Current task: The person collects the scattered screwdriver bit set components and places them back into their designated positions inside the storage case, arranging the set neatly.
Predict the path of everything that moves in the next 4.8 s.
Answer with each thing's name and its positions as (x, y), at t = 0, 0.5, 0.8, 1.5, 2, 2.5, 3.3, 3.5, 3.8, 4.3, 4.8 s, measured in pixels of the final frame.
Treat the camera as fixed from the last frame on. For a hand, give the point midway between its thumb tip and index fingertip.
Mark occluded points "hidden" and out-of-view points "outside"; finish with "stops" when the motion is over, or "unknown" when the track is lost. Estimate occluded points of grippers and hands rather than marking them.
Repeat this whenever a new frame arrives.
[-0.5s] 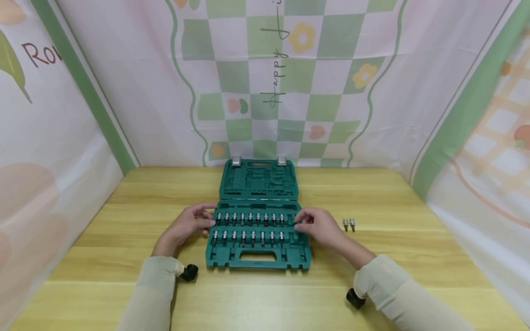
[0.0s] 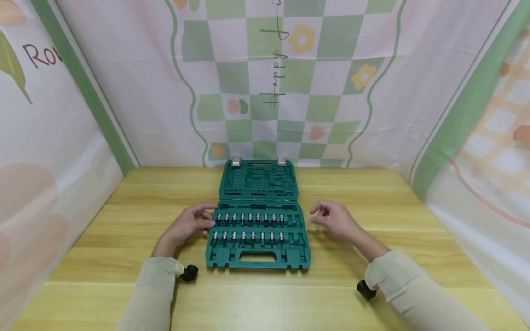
silver and black bit socket: (352, 225) (352, 225) (352, 225) (352, 225) (352, 225) (352, 224) (351, 215) (351, 212) (344, 206) (328, 202) (312, 204)
right hand: (322, 216) (332, 214) (339, 213) (350, 215) (356, 217) (360, 221) (362, 214) (361, 211) (355, 206) (340, 201) (324, 202)

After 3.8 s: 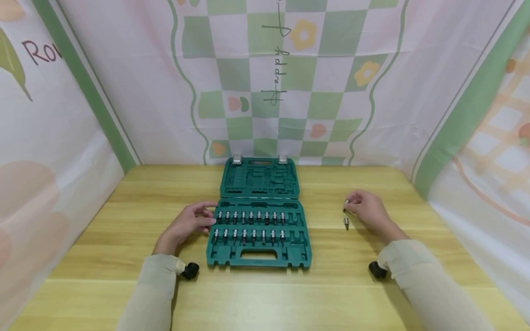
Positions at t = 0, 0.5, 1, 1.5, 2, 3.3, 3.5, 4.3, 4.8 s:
silver and black bit socket: (345, 205) (330, 200) (313, 202) (303, 206) (295, 212) (291, 216) stops
right hand: (356, 204) (341, 199) (325, 200) (316, 203) (307, 209) (302, 212) (302, 212) (302, 209) (312, 205)

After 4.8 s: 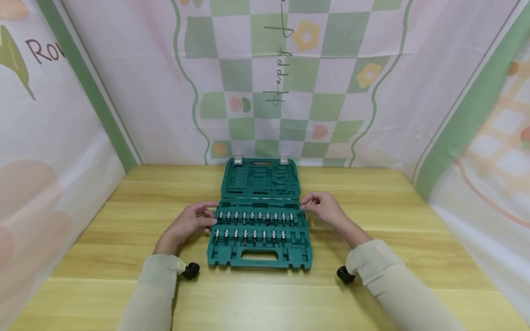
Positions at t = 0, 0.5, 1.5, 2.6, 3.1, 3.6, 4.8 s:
silver and black bit socket: (347, 224) (347, 224) (347, 224) (354, 228) (354, 222) (340, 216) (314, 218)
right hand: (313, 206) (325, 206) (348, 214) (361, 220) (363, 215) (350, 210) (325, 212)

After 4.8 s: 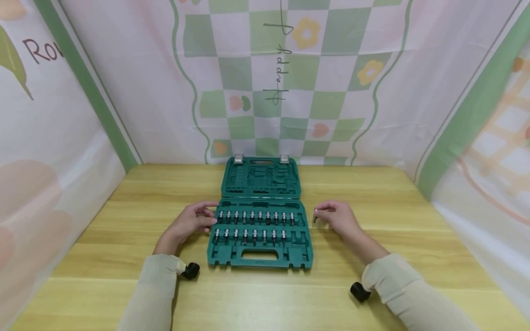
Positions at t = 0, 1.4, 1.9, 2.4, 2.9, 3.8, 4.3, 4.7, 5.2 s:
silver and black bit socket: (315, 217) (293, 232) (294, 235) stops
left hand: (229, 212) (229, 212) (229, 212) (229, 211) (229, 212) (229, 208) (232, 194) (235, 190) (234, 187)
right hand: (326, 211) (303, 228) (304, 231) (304, 230) (304, 229) (312, 200) (310, 188) (309, 185) (309, 182)

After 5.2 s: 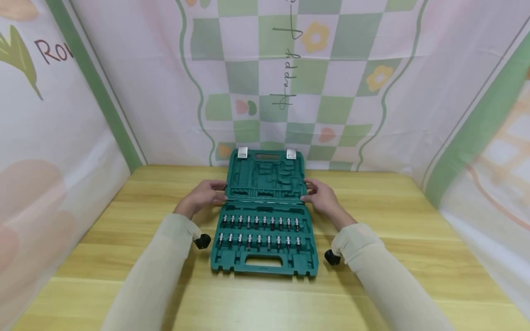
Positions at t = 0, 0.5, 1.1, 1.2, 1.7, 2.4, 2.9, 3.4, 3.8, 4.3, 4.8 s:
green plastic tool case: (265, 212) (266, 206) (266, 205) (266, 204) (267, 206) (267, 208) (267, 211) (267, 210) (268, 203) stops
left hand: (239, 191) (235, 182) (235, 164) (235, 162) (234, 155) (237, 152) (241, 159) (243, 160) (245, 163) (244, 167) (244, 176)
right hand: (314, 187) (316, 179) (321, 169) (321, 167) (326, 162) (327, 159) (324, 163) (321, 163) (321, 166) (319, 171) (313, 179)

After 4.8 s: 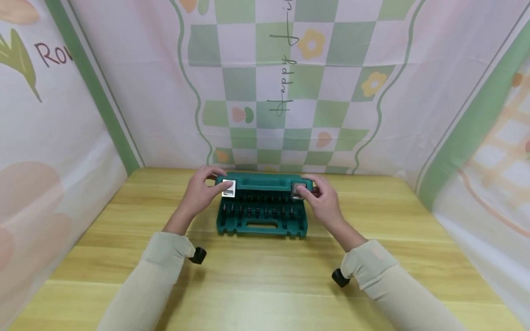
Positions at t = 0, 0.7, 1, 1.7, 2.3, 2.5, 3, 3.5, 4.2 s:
left hand: (241, 179) (241, 195) (241, 203) (241, 210) (243, 211) (243, 212) (248, 214) stops
right hand: (310, 182) (305, 199) (304, 204) (302, 209) (301, 211) (301, 213) stops

